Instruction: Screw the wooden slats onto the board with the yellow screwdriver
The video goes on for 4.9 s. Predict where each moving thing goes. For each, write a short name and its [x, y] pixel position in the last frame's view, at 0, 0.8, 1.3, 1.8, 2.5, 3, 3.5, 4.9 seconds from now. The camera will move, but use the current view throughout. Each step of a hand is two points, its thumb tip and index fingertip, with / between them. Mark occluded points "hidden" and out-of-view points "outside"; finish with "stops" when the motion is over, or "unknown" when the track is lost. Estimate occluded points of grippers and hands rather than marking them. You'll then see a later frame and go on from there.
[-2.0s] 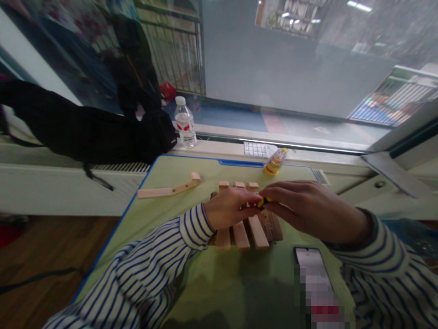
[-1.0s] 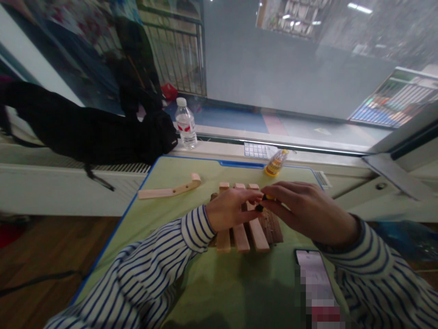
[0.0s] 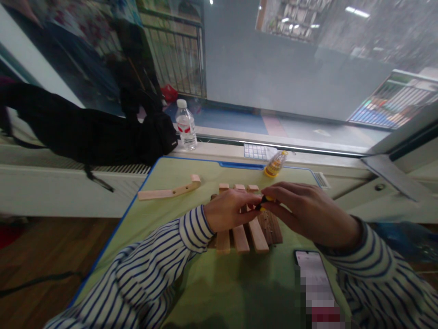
yellow and black screwdriver: [263, 202] [263, 202] [263, 203] [263, 203] [263, 201] [259, 189] stops
left hand: [260, 213]/[264, 211] [260, 213]/[263, 206] [259, 213]/[262, 207] [260, 213]/[264, 208] [247, 182]/[249, 177] [255, 180]/[255, 183] stops
right hand: [268, 206]/[262, 198] [265, 207]/[259, 197] [268, 208]/[260, 204] [268, 208]/[263, 204] [269, 203]/[263, 197] [266, 193]/[259, 184] stops

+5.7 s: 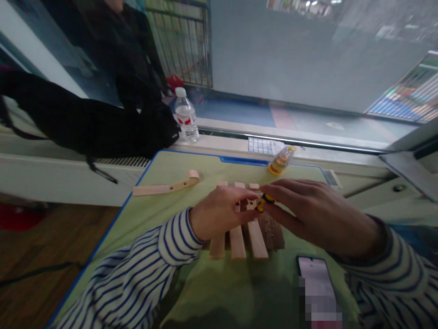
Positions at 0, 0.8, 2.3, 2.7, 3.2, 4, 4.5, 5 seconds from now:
yellow and black screwdriver: [264, 202] [263, 203] [261, 206] [262, 207] [264, 209] [263, 211] stops
left hand: [260, 213]/[262, 202] [260, 213]/[259, 211] [260, 215]/[261, 218] [262, 222]/[265, 213] [262, 221]/[266, 214] [263, 220]/[265, 222] [265, 225]/[265, 219] [262, 225]/[262, 219]
right hand: [269, 209]/[264, 200] [268, 209]/[266, 208] [266, 213]/[260, 203] [266, 213]/[262, 203] [271, 224]/[252, 198] [271, 219]/[261, 207] [269, 225]/[263, 215] [270, 224]/[265, 220]

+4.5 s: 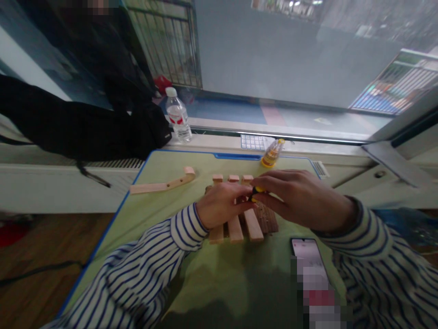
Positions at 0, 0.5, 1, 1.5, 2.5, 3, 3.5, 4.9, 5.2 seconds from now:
right hand: [258, 199]/[254, 194] [260, 198]/[256, 197] [257, 197]/[252, 190] [254, 196]/[253, 193] [254, 197]/[248, 188] [252, 197]/[249, 187] [252, 201]/[245, 187] [251, 194]/[248, 190] [254, 201]/[241, 187]

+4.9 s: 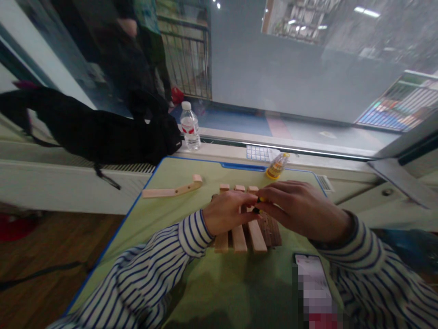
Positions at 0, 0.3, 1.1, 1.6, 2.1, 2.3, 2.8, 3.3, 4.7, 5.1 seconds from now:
left hand: [259, 218]/[259, 208] [259, 215]/[257, 213] [259, 214]/[258, 216] [258, 217]/[259, 209] [258, 216]/[258, 216] [258, 215]/[257, 216] [260, 218]/[261, 213] [258, 218]/[258, 215] [261, 218]/[257, 218] [259, 217]/[257, 219]
right hand: [260, 206]/[256, 201] [262, 213]/[251, 199] [262, 208]/[260, 202] [262, 208]/[259, 199] [262, 209]/[255, 202] [263, 210]/[257, 202] stops

